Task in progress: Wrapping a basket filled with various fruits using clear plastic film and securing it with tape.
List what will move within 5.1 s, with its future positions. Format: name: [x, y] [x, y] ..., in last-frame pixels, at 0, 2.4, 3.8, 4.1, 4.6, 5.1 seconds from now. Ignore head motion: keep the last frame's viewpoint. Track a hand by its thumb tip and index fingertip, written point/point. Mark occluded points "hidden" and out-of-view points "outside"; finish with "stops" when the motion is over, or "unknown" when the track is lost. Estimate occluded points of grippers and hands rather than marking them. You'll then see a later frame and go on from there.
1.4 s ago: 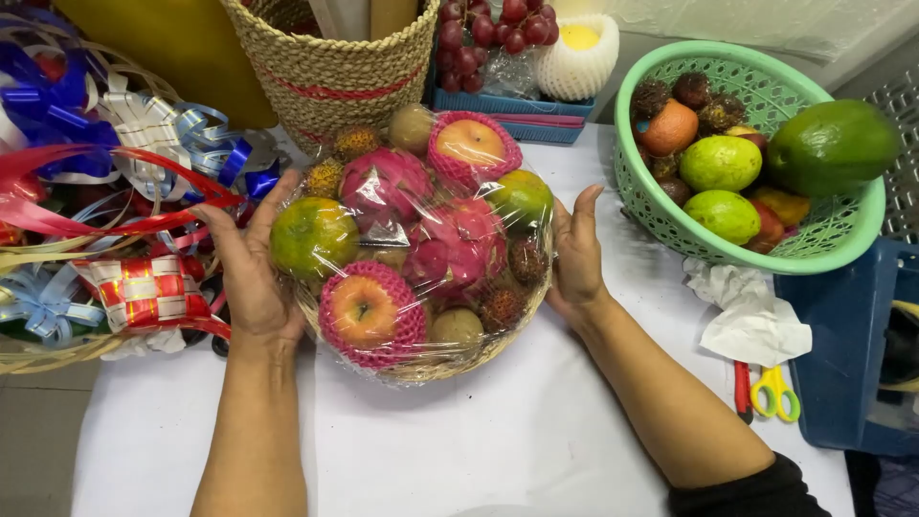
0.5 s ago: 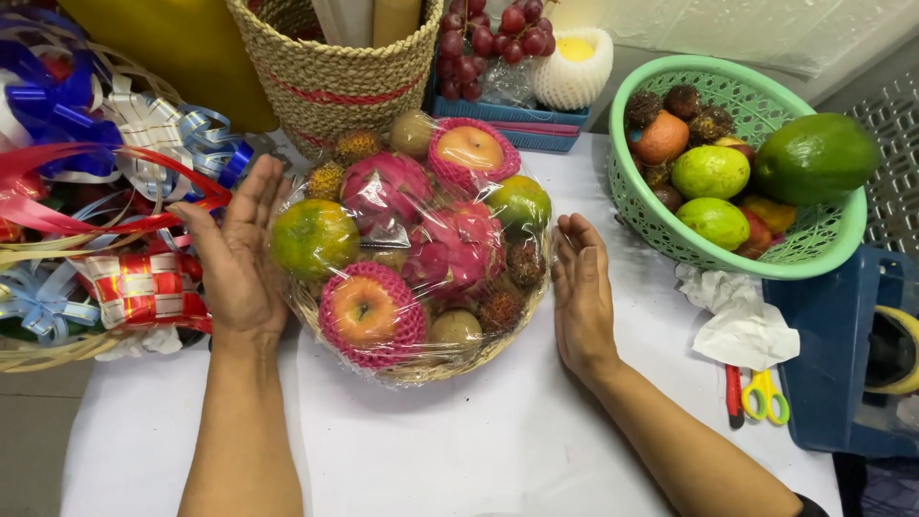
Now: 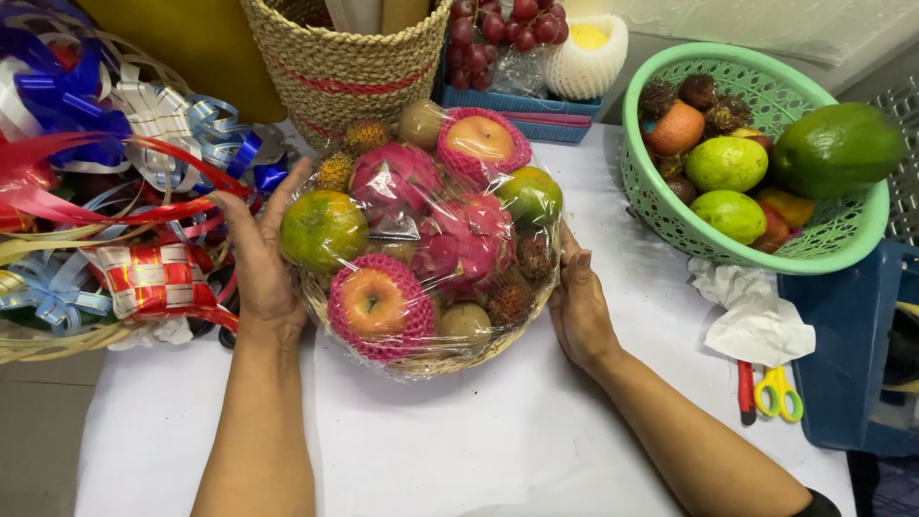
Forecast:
plastic-wrapped wicker fruit basket: [422, 240] [436, 219] [430, 234] [429, 235] [426, 240] [436, 234]
left hand: [206, 200]/[303, 156] [242, 234]/[216, 139] [282, 196]/[330, 176] [282, 199]/[328, 179] [299, 195]/[251, 130] [559, 263]/[577, 238]
right hand: [587, 245]/[548, 203] [883, 291]/[850, 216] [572, 243]/[560, 240] [562, 247]/[564, 244] [553, 246]/[553, 245] [568, 252]/[573, 243]

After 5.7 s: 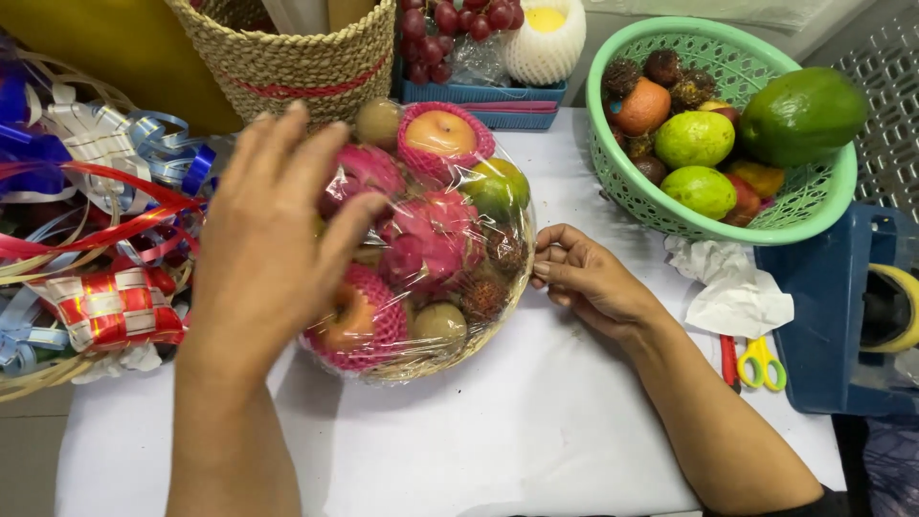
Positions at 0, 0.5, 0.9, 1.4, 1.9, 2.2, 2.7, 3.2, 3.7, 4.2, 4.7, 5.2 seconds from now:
left hand: [383, 197]/[342, 124] [245, 181]/[266, 168] [232, 185]/[262, 169] [190, 183]/[261, 171] [184, 182]/[263, 172] [182, 182]/[264, 172] [172, 182]/[257, 172] [150, 180]/[251, 175] [166, 180]/[269, 179] [159, 176]/[271, 173] [135, 179]/[212, 162] [164, 329]/[212, 276]
right hand: [536, 271]/[538, 252] [527, 268]/[533, 250] [524, 266]/[530, 248] [525, 264]/[545, 252] [534, 272]/[555, 261] [530, 298]/[539, 267] [525, 300]/[545, 236] [538, 288]/[552, 243] [530, 297]/[555, 237] [541, 284]/[556, 230] [561, 259]/[563, 231] [563, 249]/[558, 217]

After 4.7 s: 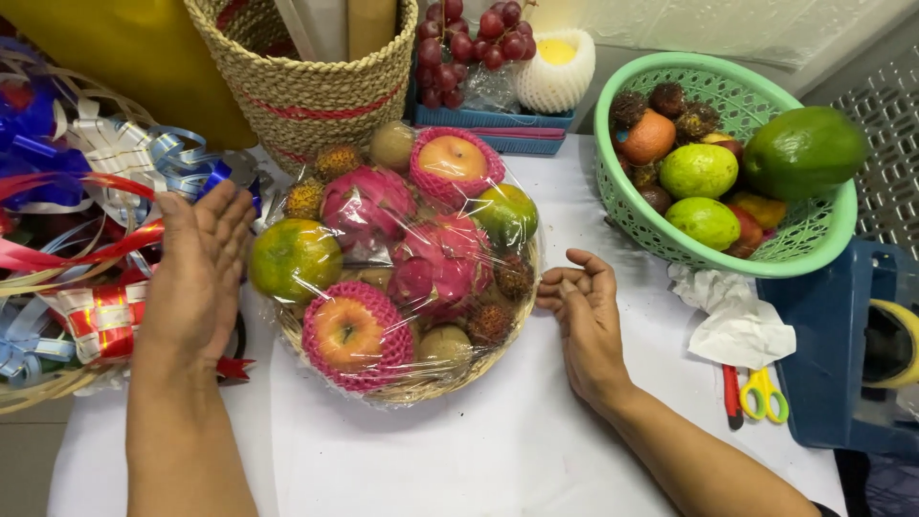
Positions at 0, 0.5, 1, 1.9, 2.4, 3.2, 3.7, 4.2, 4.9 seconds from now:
strip of clear tape: hidden hidden hidden hidden hidden [882, 389] [896, 403] [909, 417] [915, 427]
left hand: [158, 199]/[230, 180] [178, 349]/[223, 292] [204, 348]/[264, 278] [590, 282]/[566, 267] [590, 289]/[539, 271] [569, 277]/[538, 272] [570, 278]/[539, 269] [578, 286]/[543, 275] [578, 287]/[542, 275]
right hand: [568, 285]/[571, 257] [572, 276]/[567, 244] [560, 281]/[544, 240] [556, 297]/[543, 328] [540, 326]/[523, 310] [905, 386]/[879, 403] unknown

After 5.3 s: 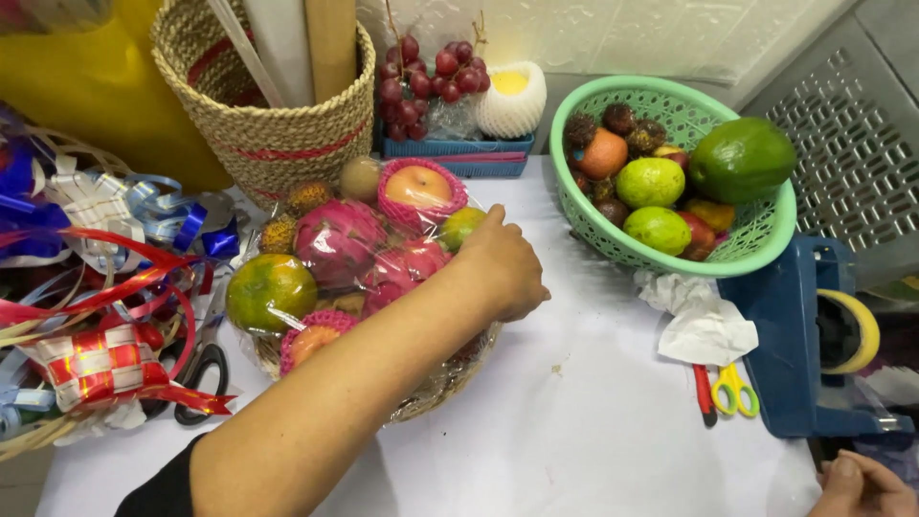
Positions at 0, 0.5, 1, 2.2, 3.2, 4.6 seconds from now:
strip of clear tape: [829, 460] [541, 303] [509, 289] hidden hidden hidden
left hand: [550, 294]/[518, 286] [571, 261]/[520, 258] [585, 251]/[532, 249] [588, 258]/[529, 255] [587, 263]/[518, 262] [575, 231]/[517, 219]
right hand: [852, 455]/[850, 454] [542, 321]/[546, 282] [512, 297]/[508, 269] [501, 288]/[492, 287] [494, 337]/[473, 318] [489, 355]/[472, 288]

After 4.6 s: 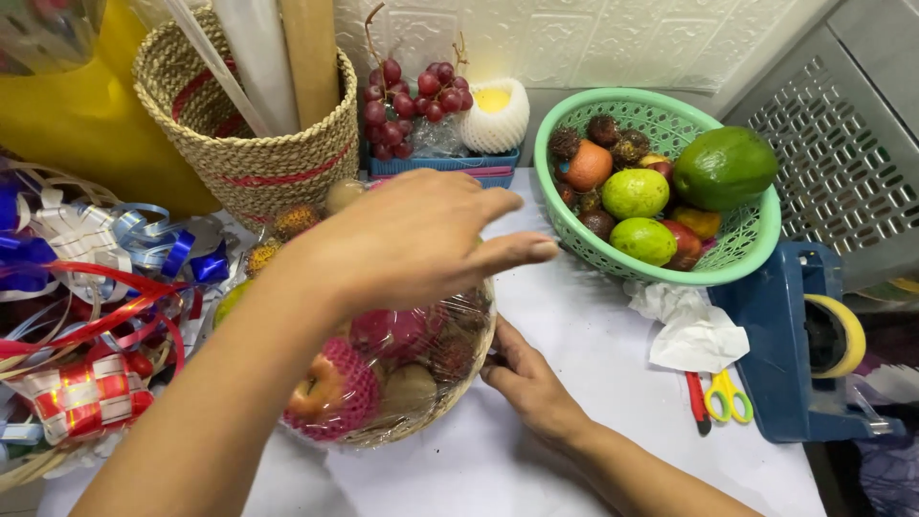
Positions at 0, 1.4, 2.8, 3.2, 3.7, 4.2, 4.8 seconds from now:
plastic-wrapped wicker fruit basket: [356, 310] [355, 313] [353, 314] [362, 323] [375, 322] stops
left hand: [552, 252]/[498, 238] [109, 286]/[219, 256] [158, 281]/[246, 263] [139, 323]/[246, 280] [170, 391]/[250, 321] [189, 407]/[252, 327] [452, 387]/[448, 319]
right hand: [478, 373]/[460, 305] [493, 366]/[473, 305] [530, 320]/[493, 277] [557, 303]/[487, 266] [552, 256]/[468, 231] [545, 238]/[491, 216] [511, 332]/[499, 333]

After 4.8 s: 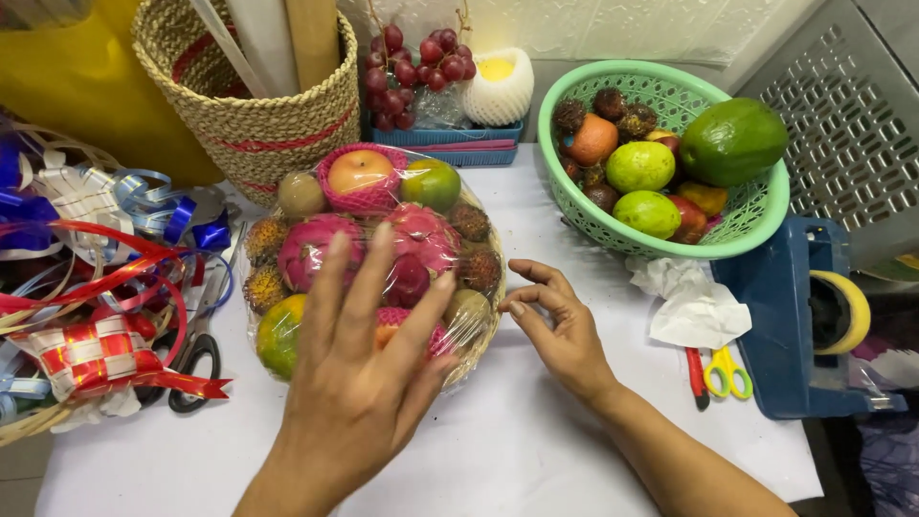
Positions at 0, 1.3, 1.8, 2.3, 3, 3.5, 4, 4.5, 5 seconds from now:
left hand: [452, 350]/[448, 281] [468, 324]/[485, 256] [468, 327]/[493, 257] [467, 308]/[467, 298] [472, 308]/[468, 297] [467, 314]/[467, 306] [492, 313]/[475, 304] [510, 331]/[525, 297] [522, 333]/[522, 317]
right hand: [513, 305]/[501, 306] [510, 310]/[506, 308] [501, 311]/[501, 304] [507, 314]/[506, 316] [502, 310]/[499, 316] [510, 313]/[510, 325] [509, 316]/[511, 325] [516, 316]/[515, 317] [523, 317]/[520, 323]

